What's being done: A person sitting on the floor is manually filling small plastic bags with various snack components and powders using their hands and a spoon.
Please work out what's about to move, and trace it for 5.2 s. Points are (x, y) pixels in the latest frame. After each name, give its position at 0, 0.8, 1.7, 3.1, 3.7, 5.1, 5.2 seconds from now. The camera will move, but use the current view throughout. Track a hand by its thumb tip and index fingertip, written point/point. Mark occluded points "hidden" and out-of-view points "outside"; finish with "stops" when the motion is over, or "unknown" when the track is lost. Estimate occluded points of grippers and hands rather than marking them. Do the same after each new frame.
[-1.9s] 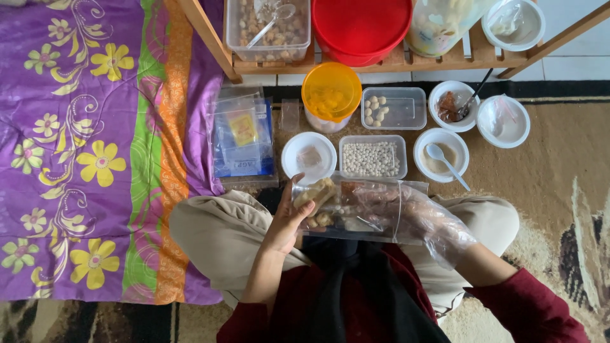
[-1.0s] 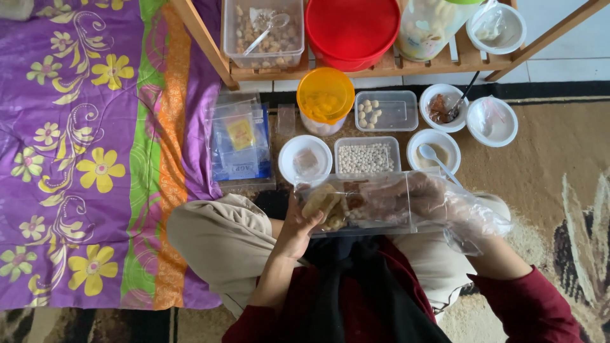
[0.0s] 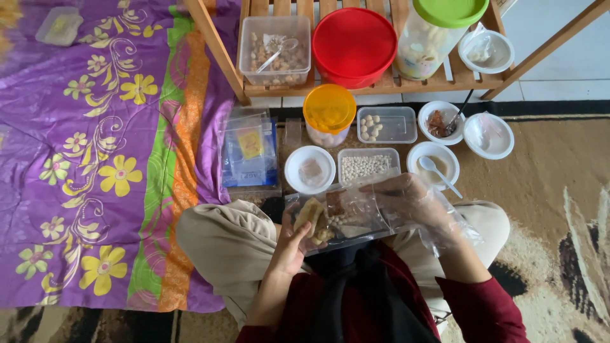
clear zip bag filled with snacks: (348, 215) (379, 165) (363, 172) (364, 175) (361, 178) (350, 182) (350, 185)
left hand: (308, 221)/(296, 202) (346, 189)/(319, 170) (343, 158)/(343, 153) (346, 169)/(346, 165) (348, 169)/(348, 169) (341, 178)/(343, 179) (340, 179)/(343, 179)
right hand: (374, 205)/(365, 193) (424, 156)/(427, 149) (389, 153)/(386, 164) (378, 155)/(377, 162) (368, 150)/(367, 161) (360, 177)/(363, 181) (356, 175)/(360, 180)

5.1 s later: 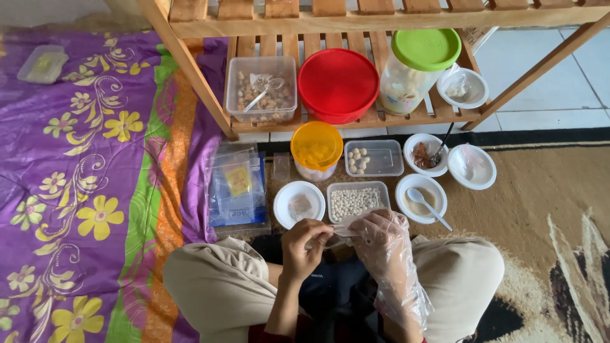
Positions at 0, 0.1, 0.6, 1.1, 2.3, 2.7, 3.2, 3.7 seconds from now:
clear zip bag filled with snacks: (340, 235) (339, 238) (338, 236) (336, 237) (338, 236) (332, 238) (311, 242) (311, 212)
left hand: (331, 231)/(333, 232) (330, 233)/(332, 233) (336, 232)/(337, 233) (336, 233)/(336, 235) (321, 235)/(321, 241) (310, 236)/(311, 242) (275, 235)/(277, 240) (264, 203)/(263, 206)
right hand: (350, 230)/(353, 233) (346, 228)/(350, 233) (341, 234)/(345, 230) (349, 232)/(344, 230) (336, 228)/(347, 228) (353, 223)/(353, 224) (385, 211)/(402, 206) (325, 260)/(332, 203)

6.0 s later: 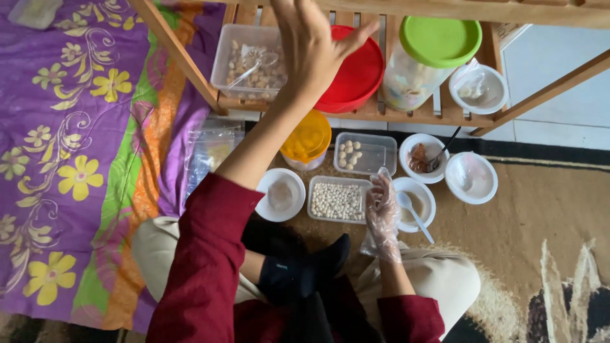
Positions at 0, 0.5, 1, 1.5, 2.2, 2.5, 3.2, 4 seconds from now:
left hand: (378, 23)/outside (240, 179)/(238, 175) (252, 197)/(250, 185) (249, 188)/(251, 189) (224, 182)/(208, 165) (253, 191)/(254, 175) (287, 205)/(285, 207) (283, 207)/(283, 204)
right hand: (368, 191)/(379, 175) (302, 197)/(298, 191) (264, 191)/(272, 185) (274, 189)/(279, 192) (283, 206)/(285, 204) (315, 208)/(318, 204) (384, 221)/(382, 225) (388, 219)/(396, 214)

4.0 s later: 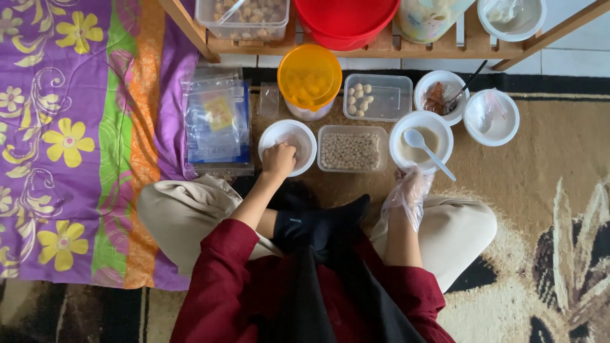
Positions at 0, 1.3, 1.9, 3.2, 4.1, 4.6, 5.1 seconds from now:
white bowl of beige powder: (421, 143) (357, 139) stops
light blue plastic spoon: (429, 153) (370, 140) stops
small clear plastic sachet: hidden hidden hidden (336, 171) (351, 165) (351, 164) (321, 151)
left hand: (293, 159)/(293, 157) (291, 144)/(290, 142) (295, 148)/(291, 148) (335, 173)/(335, 164) (348, 178)/(357, 166) (347, 173)/(355, 160) (331, 157)/(330, 142)
right hand: (407, 165)/(414, 160) (392, 158)/(405, 153) (392, 161)/(408, 156) (342, 166)/(354, 140) (357, 171)/(369, 134) (361, 167)/(378, 133) (408, 142)/(425, 140)

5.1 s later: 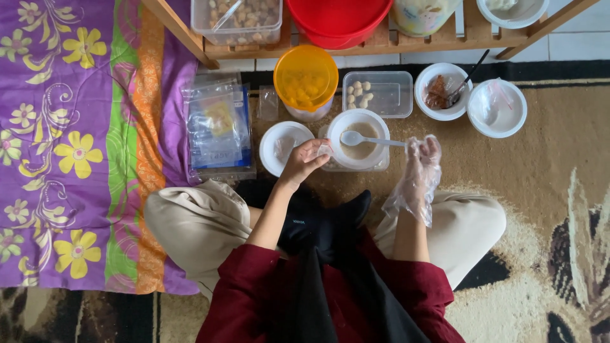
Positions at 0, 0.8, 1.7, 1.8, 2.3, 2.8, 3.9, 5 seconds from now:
light blue plastic spoon: (372, 141) (365, 150) (365, 145) (361, 146) (359, 146) (375, 145) (377, 152) (371, 151)
small clear plastic sachet: (323, 152) (330, 153) (334, 158) (333, 157) (331, 156) (330, 155) stops
right hand: (412, 139)/(429, 136) (374, 161)/(377, 156) (370, 162)/(371, 159) (369, 163)/(370, 160) (361, 156)/(366, 156) (379, 159)/(381, 160) (380, 166)/(383, 170) (380, 161)/(379, 165)

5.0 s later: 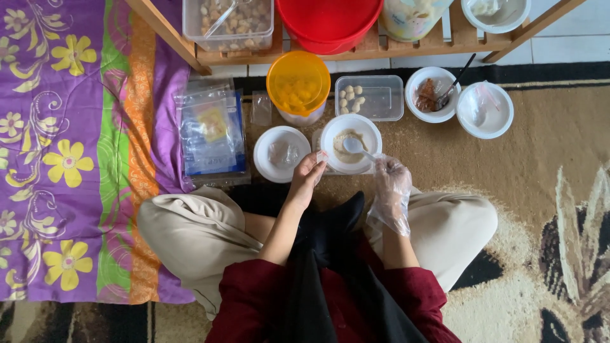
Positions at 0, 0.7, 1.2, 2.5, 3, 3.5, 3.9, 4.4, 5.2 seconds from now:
light blue plastic spoon: (364, 152) (371, 146) (364, 147) (360, 133) (348, 143) (348, 135) (352, 132) (361, 145) (354, 152)
small clear plastic sachet: (320, 157) (320, 158) (317, 158) (199, 187) (165, 166) (188, 151) (194, 146) (196, 150) (274, 161)
left hand: (325, 161)/(324, 151) (326, 161)/(325, 154) (321, 161)/(319, 151) (199, 196)/(199, 172) (167, 170)/(168, 154) (182, 149)/(190, 137) (184, 140)/(193, 130) (187, 147)/(196, 134) (270, 169)/(277, 150)
right hand: (373, 162)/(372, 166) (382, 157)/(381, 161) (369, 159)/(371, 166) (396, 121)/(399, 117) (347, 122)/(355, 108) (357, 100)/(355, 96) (371, 102)/(370, 103) (380, 140)/(382, 144) (360, 169)/(368, 174)

